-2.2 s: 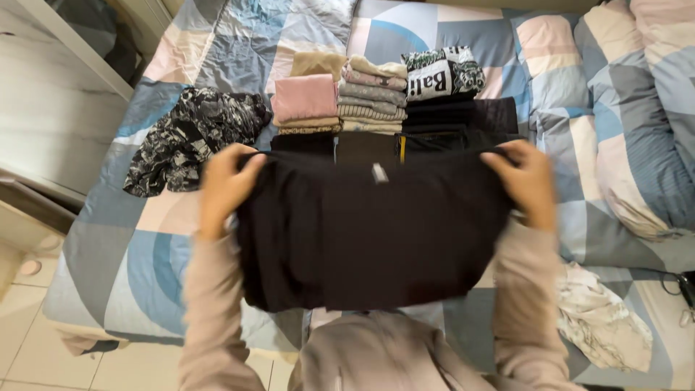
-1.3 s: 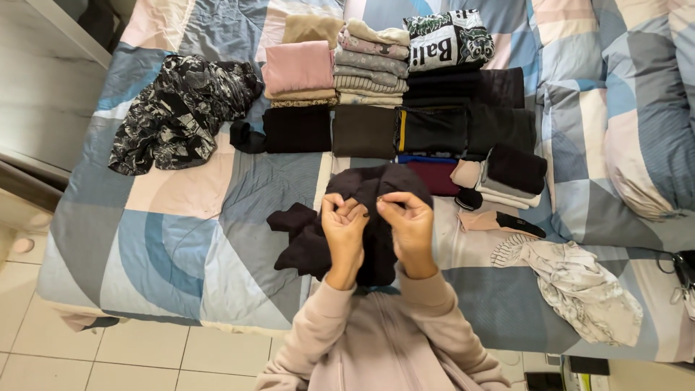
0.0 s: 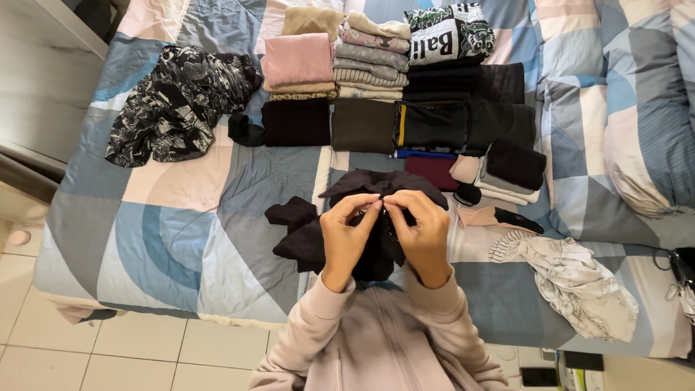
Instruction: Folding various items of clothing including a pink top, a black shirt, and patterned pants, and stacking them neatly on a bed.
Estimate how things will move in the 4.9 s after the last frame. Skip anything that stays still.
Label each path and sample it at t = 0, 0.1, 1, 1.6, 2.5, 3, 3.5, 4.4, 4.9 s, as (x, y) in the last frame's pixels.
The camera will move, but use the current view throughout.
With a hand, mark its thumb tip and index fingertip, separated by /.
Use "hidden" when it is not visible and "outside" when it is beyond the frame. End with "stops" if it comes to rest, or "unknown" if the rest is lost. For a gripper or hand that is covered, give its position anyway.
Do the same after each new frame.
black button-up shirt: (380, 226) (381, 226) (375, 237) (375, 243) (379, 242) (373, 232) (365, 234) (368, 239) (370, 242)
left hand: (378, 203)/(374, 194) (379, 203)/(375, 194) (379, 214)/(381, 206) (385, 221)/(385, 210) (386, 217)/(386, 207) (383, 213)/(377, 212) (369, 208)/(362, 205) (369, 210)/(366, 202) (371, 213)/(368, 206)
right hand: (389, 202)/(393, 196) (389, 202)/(393, 196) (384, 212)/(396, 209) (393, 219)/(396, 210) (391, 214)/(392, 208) (393, 200)/(400, 192) (374, 208)/(380, 202) (379, 213)/(382, 206) (376, 218)/(377, 204)

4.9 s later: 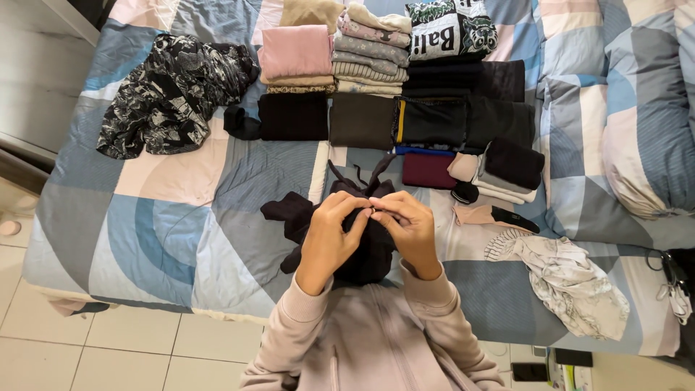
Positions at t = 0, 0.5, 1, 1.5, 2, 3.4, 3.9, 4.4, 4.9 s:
left hand: (368, 210)/(366, 203) (372, 210)/(370, 199) (376, 208)/(373, 200) (365, 212)/(367, 210) (344, 203)/(345, 194) (379, 219)/(377, 210) (383, 217)/(383, 208) (366, 213)/(374, 211) (353, 217)/(347, 205)
right hand: (373, 214)/(374, 200) (384, 207)/(386, 204) (385, 208)/(381, 198) (392, 199)/(388, 195) (385, 203)/(396, 182) (382, 223)/(390, 214) (394, 214)/(392, 195) (410, 200)/(414, 198) (396, 209)/(401, 201)

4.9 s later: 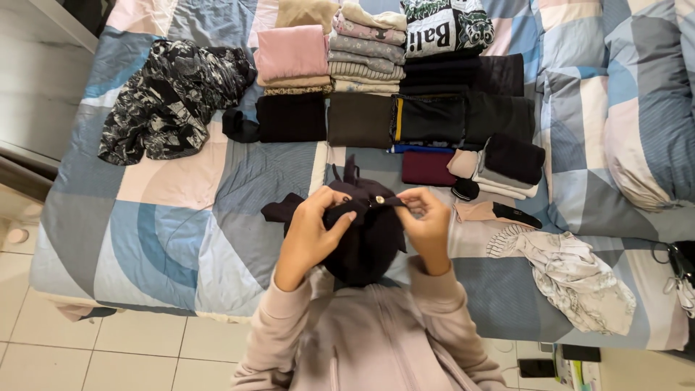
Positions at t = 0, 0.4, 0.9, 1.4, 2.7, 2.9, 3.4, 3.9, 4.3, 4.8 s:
black button-up shirt: (364, 231) (372, 235) (370, 228) (371, 240) (377, 237) (369, 237) (381, 219) (382, 236) (381, 238) (381, 242)
left hand: (351, 213)/(345, 201) (351, 227)/(349, 220) (362, 213)/(361, 208) (372, 214)/(371, 209) (384, 218)/(384, 211) (363, 206)/(356, 196) (385, 260)/(381, 228) (367, 225)/(369, 218) (381, 217)/(381, 209) (384, 226)/(384, 216)
right hand: (395, 205)/(400, 196) (416, 230)/(420, 214) (405, 213)/(402, 192) (382, 218)/(381, 200) (396, 212)/(395, 202) (380, 229)/(382, 210) (421, 201)/(428, 186) (422, 215)/(424, 205) (397, 219)/(398, 210) (392, 227)/(397, 216)

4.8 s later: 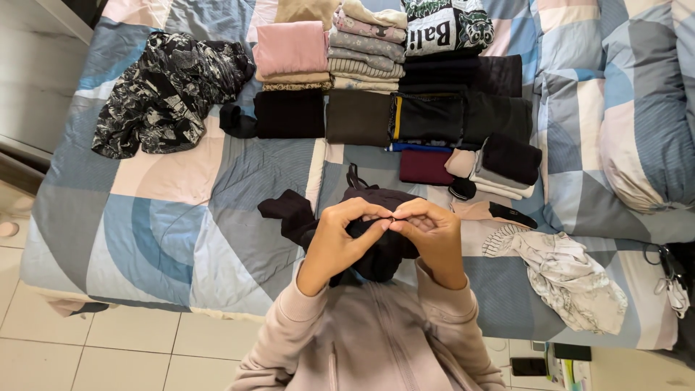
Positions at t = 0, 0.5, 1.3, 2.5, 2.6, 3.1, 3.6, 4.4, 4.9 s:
left hand: (386, 223)/(386, 213) (381, 216)/(380, 208) (374, 224)/(369, 217) (365, 209)/(361, 205) (362, 206)/(358, 201) (375, 212)/(372, 204) (386, 215)/(385, 208) (388, 214)/(389, 206) (387, 213)/(391, 202)
right hand: (393, 224)/(398, 213) (399, 211)/(395, 208) (416, 202)/(418, 188) (410, 223)/(414, 209) (405, 221)/(406, 210) (391, 219)/(394, 209) (392, 221)/(396, 203) (393, 217)/(402, 213) (404, 209)/(400, 199)

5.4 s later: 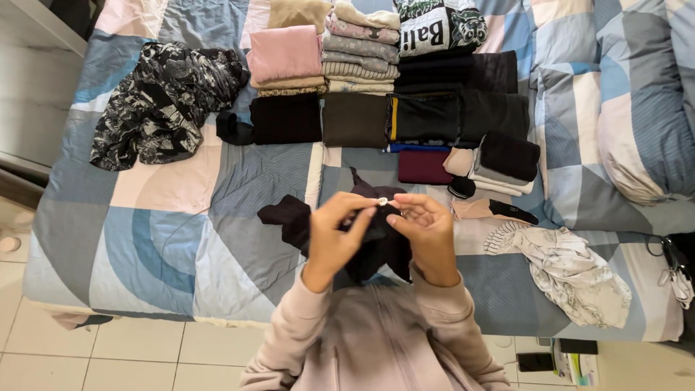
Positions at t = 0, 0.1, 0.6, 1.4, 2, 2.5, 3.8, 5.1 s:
left hand: (372, 209)/(373, 199) (367, 208)/(367, 199) (371, 221)/(366, 202) (381, 210)/(379, 204) (386, 217)/(383, 210) (389, 224)/(390, 211) (353, 211)/(351, 204) (387, 213)/(386, 203)
right hand: (391, 219)/(397, 198) (397, 211)/(404, 191) (425, 200)/(431, 192) (394, 216)/(393, 208) (394, 216)/(398, 208) (399, 215)/(404, 209) (422, 199)/(426, 193) (396, 212)/(400, 206)

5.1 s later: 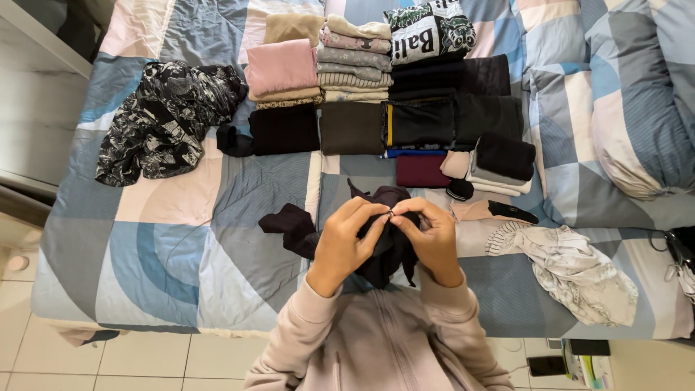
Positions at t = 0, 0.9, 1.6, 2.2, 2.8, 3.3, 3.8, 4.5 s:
black button-up shirt: (386, 239) (384, 239) (385, 229) (358, 228) (344, 235) (371, 215) (346, 218) (403, 226)
left hand: (385, 217)/(383, 208) (386, 218)/(384, 209) (331, 197)/(324, 203) (317, 182)/(312, 185) (309, 178)/(315, 180) (356, 199)/(363, 184) (335, 182)/(339, 168) (344, 231)/(352, 243)
right hand: (394, 217)/(398, 211) (397, 211)/(397, 204) (410, 210)/(416, 200) (414, 249)/(405, 262) (348, 221)/(354, 198) (382, 174)/(394, 161) (367, 230)/(370, 225) (435, 210)/(431, 204)

